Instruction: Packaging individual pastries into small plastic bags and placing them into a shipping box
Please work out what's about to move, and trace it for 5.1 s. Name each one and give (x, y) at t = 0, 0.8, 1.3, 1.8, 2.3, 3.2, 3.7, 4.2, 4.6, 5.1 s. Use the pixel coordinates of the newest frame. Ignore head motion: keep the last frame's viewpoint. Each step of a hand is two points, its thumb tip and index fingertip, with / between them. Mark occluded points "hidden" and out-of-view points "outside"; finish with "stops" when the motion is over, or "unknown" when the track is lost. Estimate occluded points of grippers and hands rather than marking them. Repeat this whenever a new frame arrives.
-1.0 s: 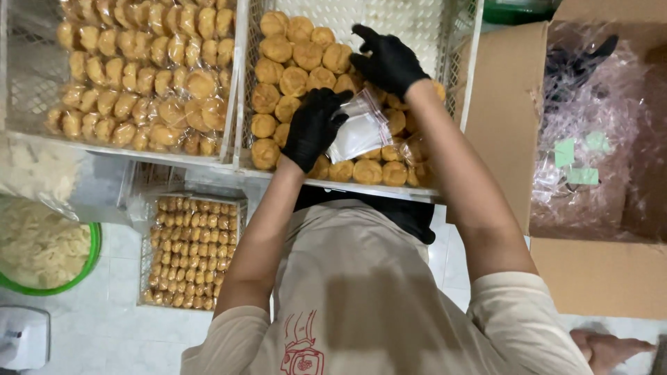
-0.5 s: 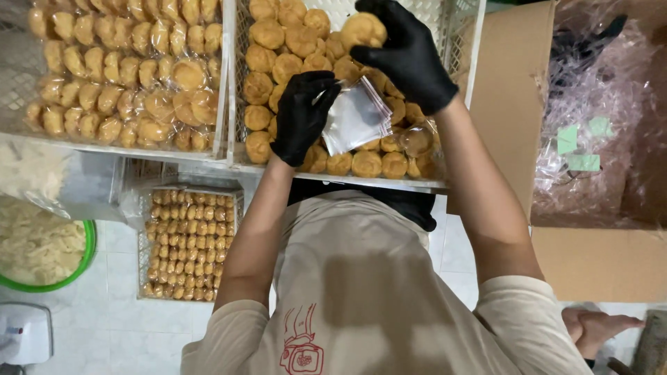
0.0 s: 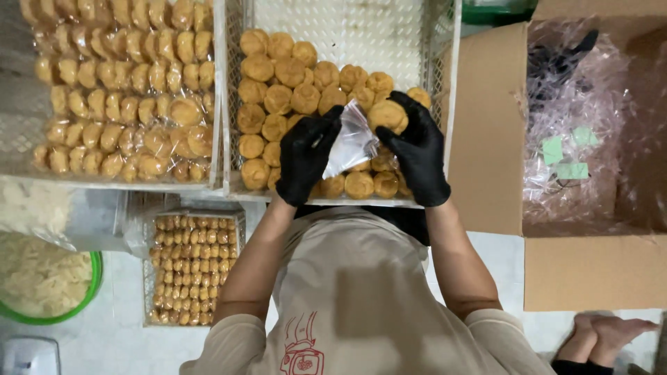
round golden pastry: (387, 116) (377, 144) (373, 154) (392, 173) (408, 182) (414, 190) (407, 186) (421, 185) (404, 166) (409, 153)
small clear plastic bag: (351, 138) (376, 141) (375, 149) (394, 166) (409, 175) (416, 183) (410, 181) (423, 177) (407, 161) (411, 149)
left hand: (346, 120)/(340, 115) (369, 152)/(367, 132) (381, 161)/(372, 131) (414, 162)/(406, 126) (424, 172)/(419, 143) (430, 178)/(430, 145) (415, 166)/(420, 144) (440, 171)/(437, 141) (410, 145)/(413, 119) (405, 154)/(416, 124)
right hand: (376, 128)/(398, 95) (388, 136)/(393, 119) (393, 146)/(390, 144) (398, 138)/(412, 126) (418, 145)/(433, 142) (445, 158)/(464, 156) (581, 138)/(584, 135) (437, 142)/(450, 143) (661, 95)/(653, 81) (491, 130)/(488, 120)

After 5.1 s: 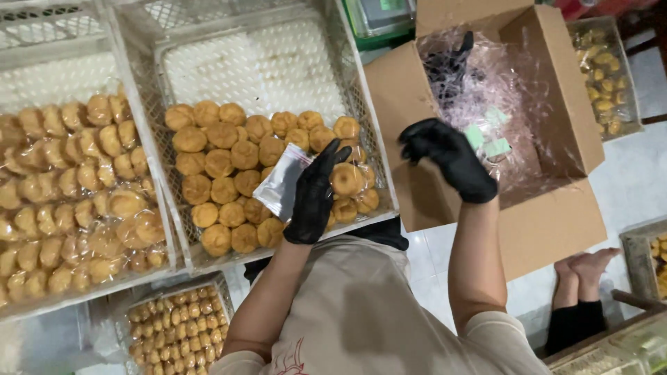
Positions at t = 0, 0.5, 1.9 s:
round golden pastry: (347, 179) (339, 199) hidden
small clear plastic bag: (348, 175) (338, 196) hidden
left hand: (344, 181)/(344, 153) (326, 196)/(327, 195) (270, 170)/(265, 163)
right hand: (407, 141)/(402, 132) (353, 182)/(344, 178) (245, 121)/(237, 103)

